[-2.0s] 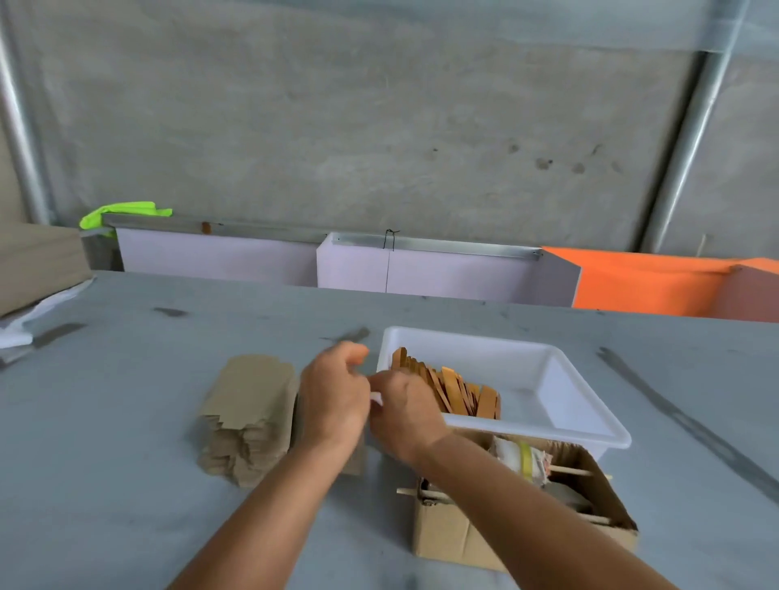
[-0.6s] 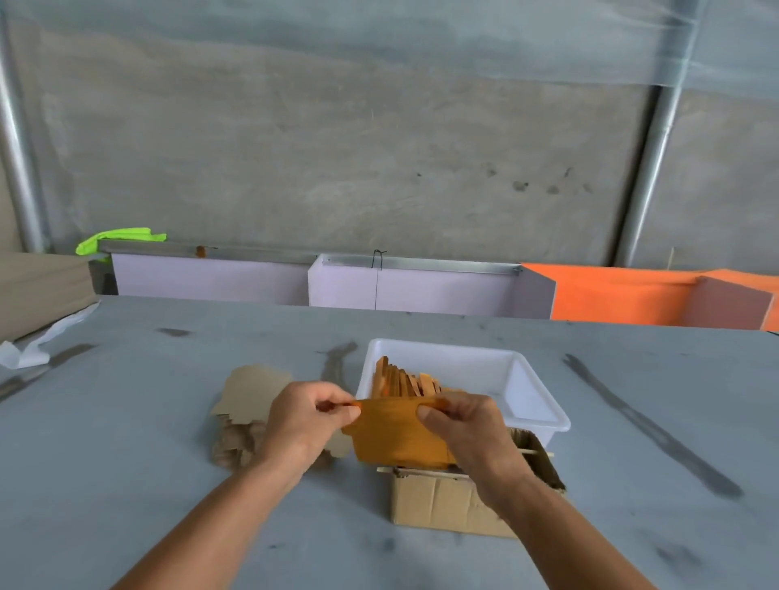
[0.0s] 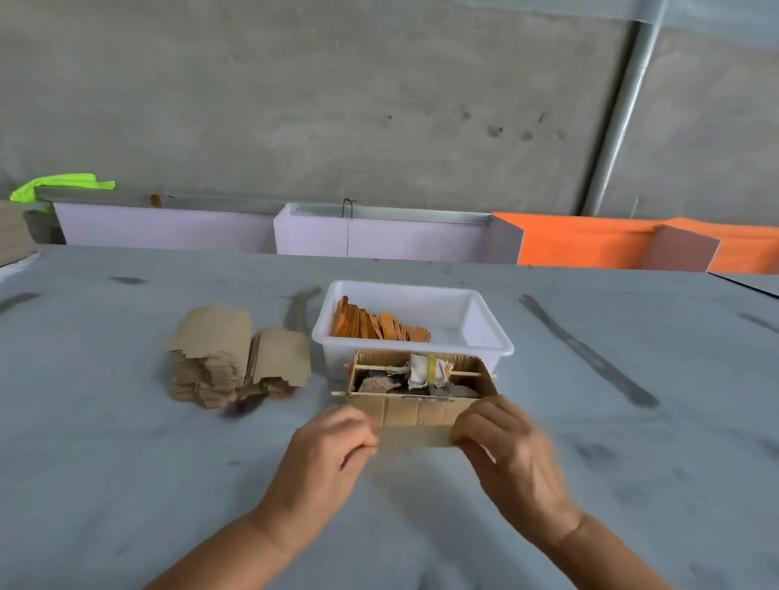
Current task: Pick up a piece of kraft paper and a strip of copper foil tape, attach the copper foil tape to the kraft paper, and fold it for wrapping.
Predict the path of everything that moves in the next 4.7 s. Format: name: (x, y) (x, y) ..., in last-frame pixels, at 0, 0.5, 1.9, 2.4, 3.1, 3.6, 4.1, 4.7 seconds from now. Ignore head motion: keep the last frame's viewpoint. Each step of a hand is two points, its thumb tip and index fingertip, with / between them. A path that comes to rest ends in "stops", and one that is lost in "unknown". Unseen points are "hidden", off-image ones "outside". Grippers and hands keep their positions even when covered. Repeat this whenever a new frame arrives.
gold foil kraft paper box blank: (411, 437) (411, 504) (422, 492) (419, 494) (407, 492) (402, 496) (403, 501) (413, 506)
left hand: (372, 445)/(368, 454) (380, 559)/(368, 555) (402, 522)/(401, 538) (378, 533)/(387, 544) (394, 477)/(385, 454) (391, 479)/(389, 460) (385, 457)/(393, 459) (391, 466)/(402, 457)
right hand: (458, 432)/(459, 442) (460, 557)/(452, 550) (457, 508)/(452, 511) (463, 553)/(459, 555) (447, 471)/(435, 470) (431, 463)/(415, 453) (435, 473)/(430, 481) (436, 476)/(411, 477)

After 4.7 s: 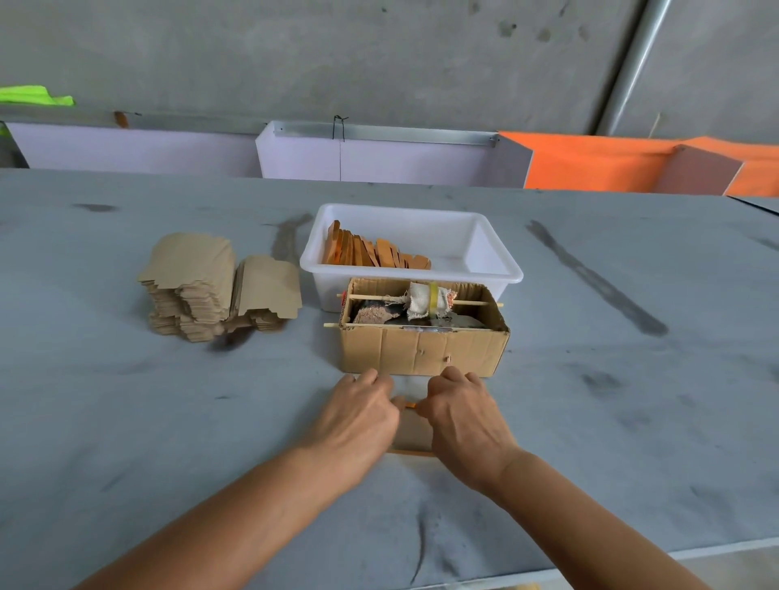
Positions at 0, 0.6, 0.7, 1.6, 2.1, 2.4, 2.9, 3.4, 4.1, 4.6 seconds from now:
gold foil kraft paper box blank: (411, 429) (405, 430) (406, 427) (403, 376) (412, 365) (417, 361) (412, 363) (417, 349) (409, 349) (420, 360)
left hand: (387, 392)/(399, 383) (355, 430)/(383, 398) (368, 416)/(390, 389) (369, 385)/(366, 381) (382, 368)/(378, 364) (386, 375)/(371, 376) (382, 365)/(379, 367) (384, 359)/(379, 367) (383, 357)/(382, 353) (396, 370)/(374, 339)
right hand: (435, 401)/(409, 402) (457, 446)/(427, 439) (447, 412)/(417, 408) (478, 365)/(478, 363) (453, 370)/(445, 375) (460, 370)/(451, 373) (454, 372)/(446, 380) (453, 371)/(448, 378) (447, 370)/(461, 365) (422, 375)/(442, 364)

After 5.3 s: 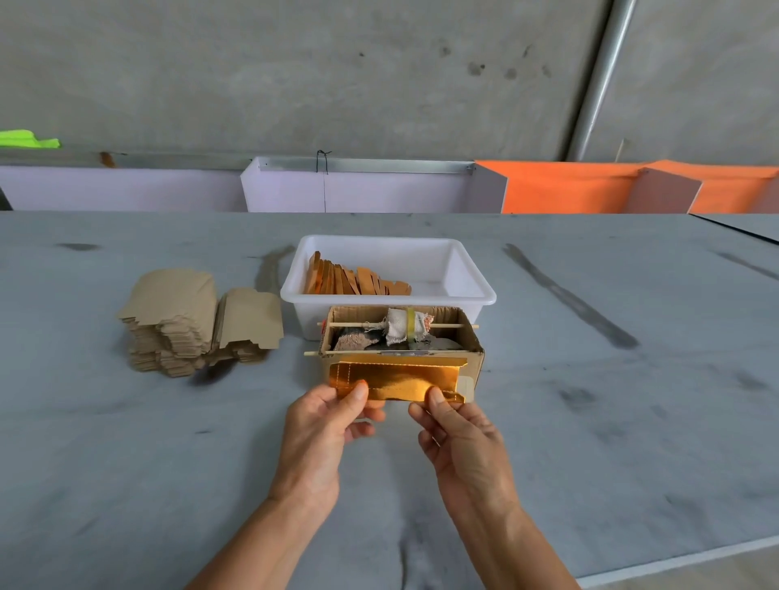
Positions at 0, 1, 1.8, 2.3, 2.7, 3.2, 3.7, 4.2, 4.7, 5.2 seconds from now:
gold foil kraft paper box blank: (397, 381) (404, 396) (409, 395) (401, 394) (383, 377) (353, 344) (352, 353) stops
left hand: (362, 384)/(371, 388) (383, 413)/(379, 395) (399, 430)/(393, 396) (380, 407)/(363, 382) (381, 390)/(376, 387) (350, 352)/(347, 342) (350, 359)/(344, 347) (347, 362)/(343, 353) (349, 364)/(345, 356) (351, 364)/(347, 358)
right hand: (424, 392)/(424, 392) (407, 404)/(402, 400) (401, 410)/(415, 425) (428, 397)/(453, 414) (407, 388)/(428, 399) (450, 320)/(438, 314) (415, 340)/(430, 328) (414, 337)/(431, 329) (413, 338)/(426, 326) (405, 342)/(416, 331)

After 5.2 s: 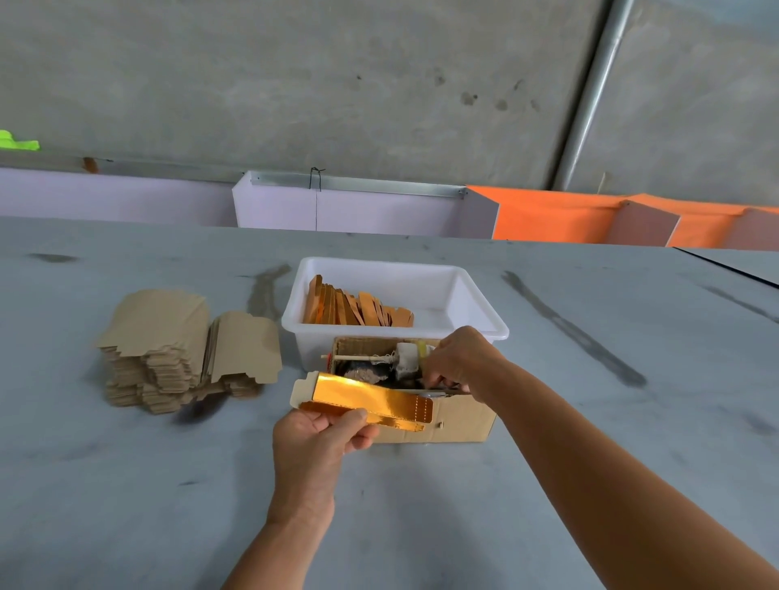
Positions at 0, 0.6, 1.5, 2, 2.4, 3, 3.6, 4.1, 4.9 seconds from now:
gold foil kraft paper box blank: (365, 400) (387, 412) (385, 417) (379, 420) (373, 421) (388, 436) (386, 443) stops
left hand: (364, 409)/(360, 402) (383, 420)/(381, 414) (382, 424)/(379, 420) (377, 427)/(375, 424) (375, 431)/(374, 427) (395, 447)/(397, 443) (395, 455)/(397, 455) (397, 457)/(403, 462) (399, 452)/(398, 444)
right hand: (418, 380)/(428, 367) (438, 379)/(439, 357) (425, 405)/(445, 389) (420, 402)/(445, 396) (428, 406)/(445, 400) (414, 456)/(432, 452) (415, 462)/(426, 450) (408, 466)/(424, 454) (402, 470)/(417, 450)

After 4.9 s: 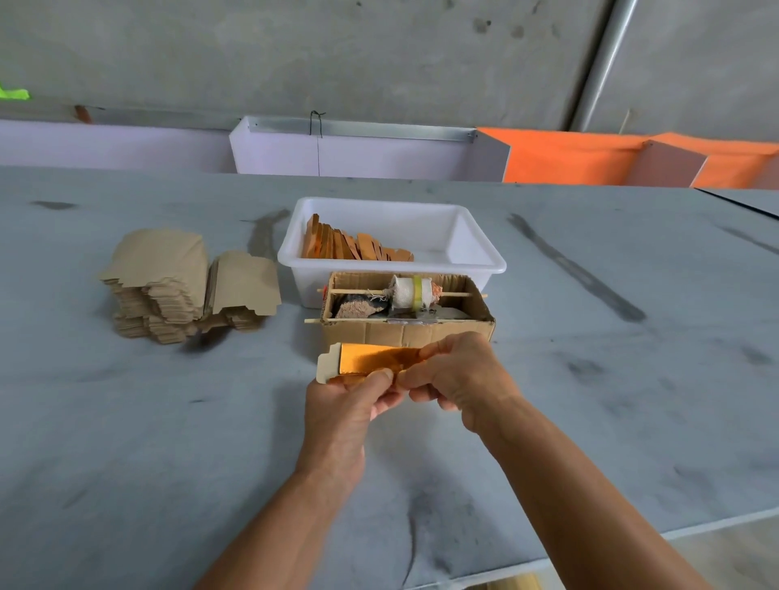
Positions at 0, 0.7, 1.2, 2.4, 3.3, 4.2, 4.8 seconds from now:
gold foil kraft paper box blank: (377, 362) (373, 358) (384, 344) (388, 337) (396, 350) (417, 364) (422, 355)
left hand: (391, 371)/(390, 364) (395, 361)/(373, 360) (393, 342)/(362, 330) (396, 332)/(358, 323) (405, 347)/(384, 348) (409, 371)/(398, 367) (390, 366)/(384, 362)
right hand: (392, 386)/(407, 368) (390, 380)/(407, 364) (385, 367)/(416, 361) (389, 371)/(404, 374) (400, 369)/(408, 375) (416, 370)/(431, 373) (439, 349)/(448, 361)

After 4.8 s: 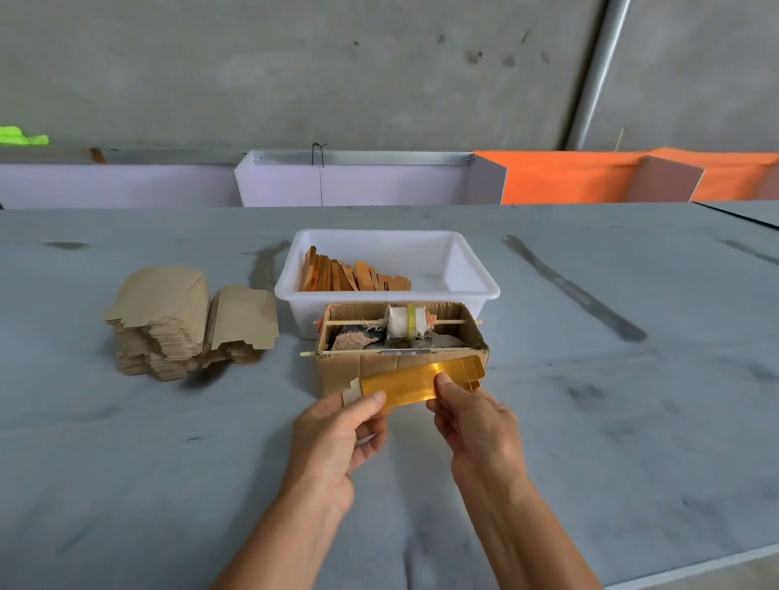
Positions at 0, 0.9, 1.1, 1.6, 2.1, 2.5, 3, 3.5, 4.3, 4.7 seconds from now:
gold foil kraft paper box blank: (414, 383) (368, 258) (361, 249) (352, 269) (346, 272) stops
gold foil kraft paper box blank: hidden hidden hidden hidden hidden (226, 292) (226, 292) (224, 293) (205, 250) (314, 328)
left hand: (383, 395)/(377, 392) (347, 288)/(345, 267) (345, 268)/(350, 246) (345, 267)/(352, 280) (332, 267)/(341, 269) (255, 291)/(267, 291) (203, 311)/(219, 310) (200, 310)/(214, 313) (187, 299)/(205, 295) (284, 289)/(272, 268)
right hand: (432, 377)/(440, 389) (371, 273)/(379, 266) (369, 262)/(362, 261) (367, 275)/(356, 279) (360, 272)/(351, 272) (274, 269)/(261, 271) (229, 322)/(234, 314) (219, 333)/(219, 328) (254, 278)/(241, 267) (355, 314)/(343, 311)

